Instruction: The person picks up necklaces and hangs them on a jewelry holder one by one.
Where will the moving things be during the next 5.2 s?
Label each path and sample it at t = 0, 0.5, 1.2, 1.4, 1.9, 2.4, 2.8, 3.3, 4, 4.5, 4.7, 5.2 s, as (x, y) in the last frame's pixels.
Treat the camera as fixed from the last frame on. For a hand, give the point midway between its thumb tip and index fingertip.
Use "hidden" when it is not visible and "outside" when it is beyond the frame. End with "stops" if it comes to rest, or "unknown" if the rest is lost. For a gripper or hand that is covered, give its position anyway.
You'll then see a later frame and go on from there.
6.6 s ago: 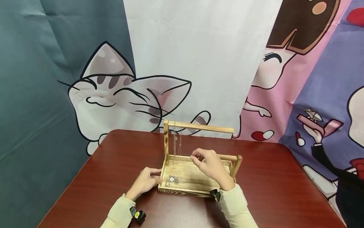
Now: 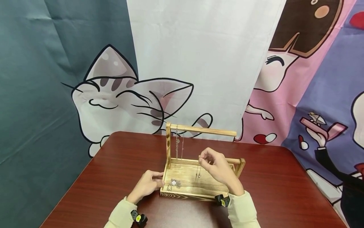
thin gold necklace with small pendant: (198, 171) (197, 164) (196, 150) (196, 148) (197, 142) (203, 144) (216, 143) (231, 144) (234, 143) (229, 143) (225, 142) (212, 142)
right hand: (200, 161) (199, 151) (197, 137) (198, 132) (200, 124) (206, 126) (219, 127) (236, 126) (239, 127) (233, 126) (230, 125) (215, 126)

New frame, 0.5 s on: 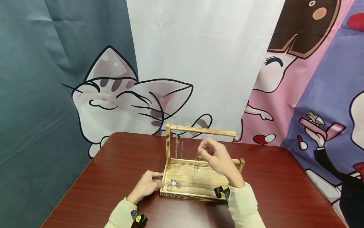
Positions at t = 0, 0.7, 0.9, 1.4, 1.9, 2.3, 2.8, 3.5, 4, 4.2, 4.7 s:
thin gold necklace with small pendant: (197, 164) (196, 150) (196, 148) (197, 142) (202, 144) (216, 143) (230, 144) (233, 143) (229, 143) (224, 142) (211, 142)
right hand: (199, 151) (197, 137) (198, 132) (200, 124) (205, 126) (219, 127) (235, 127) (238, 127) (233, 126) (230, 126) (215, 126)

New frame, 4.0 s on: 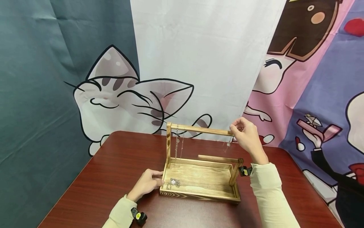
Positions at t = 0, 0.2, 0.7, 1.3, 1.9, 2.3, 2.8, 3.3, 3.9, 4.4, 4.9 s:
thin gold necklace with small pendant: (229, 142) (224, 142) (212, 142) (198, 143) (194, 143) (193, 143) (190, 144) (193, 145) stops
right hand: (232, 126) (230, 125) (215, 126) (201, 127) (196, 127) (194, 128) (196, 130) (194, 146) (184, 167) (180, 175) (178, 181)

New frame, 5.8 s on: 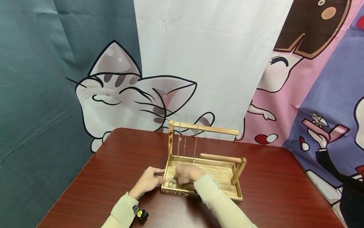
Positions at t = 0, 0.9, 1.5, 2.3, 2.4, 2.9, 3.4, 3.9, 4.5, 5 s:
silver chain necklace with round pendant: (174, 181) (180, 181) (186, 181) (186, 182) (186, 181) (187, 180) (187, 173) (192, 161) (196, 148) (201, 145)
right hand: (181, 182) (190, 175) (197, 172) (194, 172) (194, 171) (192, 168) (194, 155) (197, 141) (200, 125) (206, 123)

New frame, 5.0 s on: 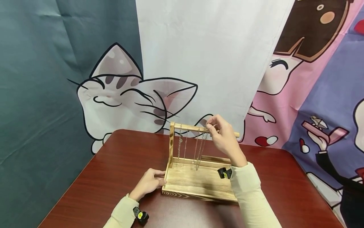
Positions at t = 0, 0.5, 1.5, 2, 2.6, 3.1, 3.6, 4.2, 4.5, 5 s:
silver chain necklace with round pendant: (202, 147) (213, 147) (237, 146) (236, 145) (231, 146) (224, 147) (218, 146) (211, 146) (208, 146) (207, 146)
right hand: (207, 125) (220, 126) (245, 126) (243, 126) (238, 126) (231, 126) (223, 125) (217, 124) (213, 124) (211, 126)

